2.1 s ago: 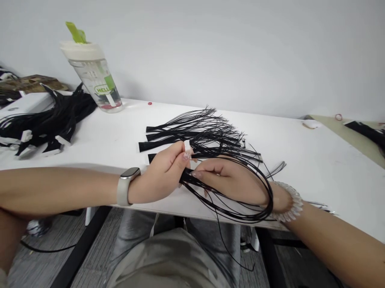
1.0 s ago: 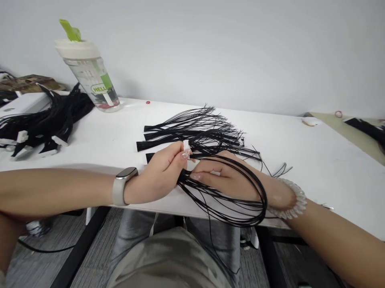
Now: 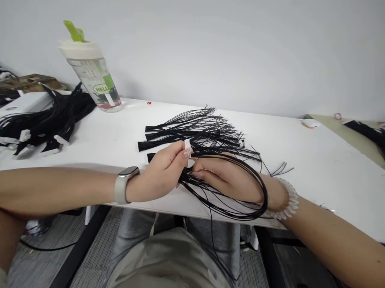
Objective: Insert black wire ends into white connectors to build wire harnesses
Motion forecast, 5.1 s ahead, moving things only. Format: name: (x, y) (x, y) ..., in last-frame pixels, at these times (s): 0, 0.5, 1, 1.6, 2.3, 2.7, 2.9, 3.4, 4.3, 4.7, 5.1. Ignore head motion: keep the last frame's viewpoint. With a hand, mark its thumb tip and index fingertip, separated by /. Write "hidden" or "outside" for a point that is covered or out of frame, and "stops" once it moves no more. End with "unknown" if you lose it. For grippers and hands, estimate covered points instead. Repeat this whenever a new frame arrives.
small white connector: (188, 146) (186, 142) (188, 144) (190, 145) (192, 147) (193, 153) (189, 144) (187, 142) (189, 146) (191, 148) (192, 148)
looped black wire harness: (224, 194) (218, 184) (220, 188) (219, 193) (220, 195) (220, 197) (219, 192) (225, 192) (227, 194) (220, 191) (223, 193)
left hand: (190, 150)/(188, 160) (190, 142)/(189, 156) (191, 144)/(191, 159) (192, 146)/(192, 161) (193, 147)/(192, 163) (196, 153)/(192, 169) (192, 144)/(190, 160) (191, 146)/(186, 161) (194, 150)/(193, 162) (194, 150)/(193, 162) (195, 150)/(192, 166)

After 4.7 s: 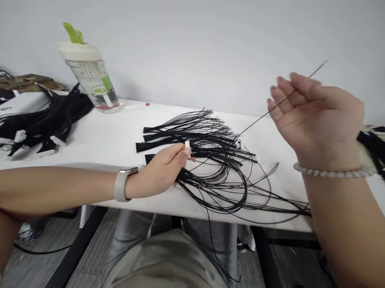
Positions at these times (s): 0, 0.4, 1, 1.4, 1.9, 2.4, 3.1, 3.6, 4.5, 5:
small white connector: (188, 147) (189, 147) (191, 151) (192, 151) (192, 155) (191, 153) (179, 139) (184, 149) (185, 143) (186, 144)
looped black wire harness: (217, 189) (218, 190) (218, 194) (218, 194) (218, 196) (218, 195) (218, 178) (222, 197) (222, 191) (218, 187)
left hand: (190, 149)/(190, 162) (191, 150)/(189, 165) (192, 155)/(187, 170) (193, 155)/(187, 170) (193, 159)/(186, 172) (193, 157)/(187, 172) (183, 138)/(182, 157) (184, 154)/(186, 162) (187, 147)/(186, 161) (187, 147)/(188, 160)
right hand: (299, 90)/(278, 81) (228, 134)/(230, 137) (209, 147)/(218, 157) (210, 149)/(217, 159) (207, 151)/(215, 162) (204, 152)/(208, 160) (221, 164)/(248, 169) unknown

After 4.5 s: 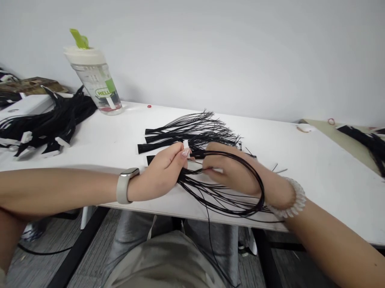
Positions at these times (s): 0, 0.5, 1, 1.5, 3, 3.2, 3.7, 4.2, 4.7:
small white connector: (186, 146) (187, 147) (188, 147) (188, 149) (183, 142) (186, 154) (189, 152) stops
looped black wire harness: (223, 194) (219, 189) (216, 194) (217, 194) (223, 191) (223, 202) (224, 203) (221, 197) (218, 193)
right hand: (208, 166)/(208, 172) (288, 99)/(287, 78) (212, 151)/(213, 156) (211, 152)/(211, 156) (212, 170)/(219, 180) (196, 179)/(201, 188) (195, 181)/(203, 189) unknown

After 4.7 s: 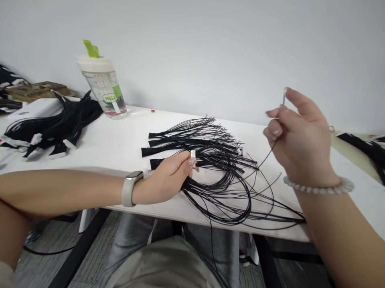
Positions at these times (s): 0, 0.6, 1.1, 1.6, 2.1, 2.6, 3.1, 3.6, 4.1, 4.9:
small white connector: (193, 156) (193, 155) (194, 157) (195, 165) (195, 160) (183, 145) (185, 151) (186, 151) (188, 152) (187, 149)
looped black wire harness: (220, 197) (219, 198) (220, 200) (220, 208) (221, 203) (221, 174) (227, 200) (227, 203) (226, 204) (220, 196)
left hand: (194, 159)/(192, 174) (195, 158)/(191, 173) (195, 161)/(191, 175) (196, 169)/(191, 181) (197, 164)/(192, 177) (187, 144)/(188, 159) (189, 156)/(189, 167) (188, 157)/(189, 167) (190, 159)/(187, 170) (192, 153)/(189, 168)
right hand: (275, 115)/(284, 94) (211, 156)/(214, 163) (209, 156)/(216, 165) (206, 162)/(211, 172) (207, 159)/(209, 165) (233, 148)/(262, 154) unknown

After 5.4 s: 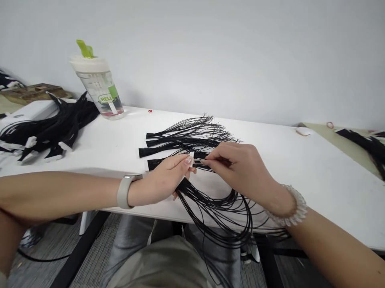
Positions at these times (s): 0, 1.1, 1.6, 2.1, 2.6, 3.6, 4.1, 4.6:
small white connector: (191, 158) (196, 167) (186, 153) (182, 148) (186, 151) (189, 153) (192, 155) (192, 156)
looped black wire harness: (218, 212) (217, 221) (223, 199) (222, 191) (221, 199) (215, 192) (216, 198) (215, 198)
left hand: (194, 158)/(194, 172) (199, 168)/(197, 185) (190, 151)/(191, 167) (185, 149)/(185, 166) (189, 151)/(190, 165) (194, 154)/(193, 168) (195, 155)/(193, 171) (195, 156)/(191, 173)
right hand: (208, 160)/(210, 166) (215, 165)/(218, 178) (217, 171)/(234, 160) (205, 175)/(221, 189) (197, 181)/(205, 190) (232, 135)/(231, 135) (209, 157)/(212, 157) (210, 157)/(213, 157)

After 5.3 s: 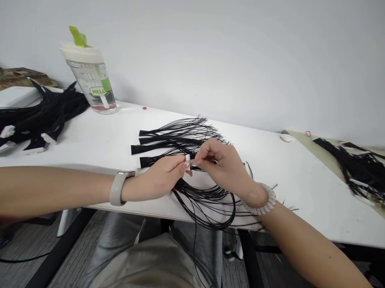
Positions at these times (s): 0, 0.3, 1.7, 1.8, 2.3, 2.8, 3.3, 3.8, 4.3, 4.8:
small white connector: (188, 161) (188, 160) (185, 156) (186, 156) (186, 158) (174, 143) (177, 147) (178, 147) (180, 150) (183, 151)
looped black wire harness: (208, 202) (206, 202) (202, 201) (202, 201) (205, 203) (209, 175) (212, 195) (211, 194) (209, 186) (207, 194)
left hand: (189, 161)/(185, 177) (190, 160)/(186, 175) (188, 153)/(182, 170) (189, 154)/(183, 171) (190, 156)/(185, 172) (178, 141)/(178, 158) (179, 150)/(177, 165) (184, 149)/(181, 161) (185, 148)/(183, 161) (186, 151)/(182, 168)
right hand: (200, 160)/(201, 162) (209, 162)/(202, 166) (199, 162)/(190, 160) (201, 160)/(192, 158) (202, 157)/(196, 159) (221, 156)/(236, 169) (187, 179)/(203, 190) (191, 178)/(193, 187) (238, 139)/(237, 143) (217, 144)/(215, 136)

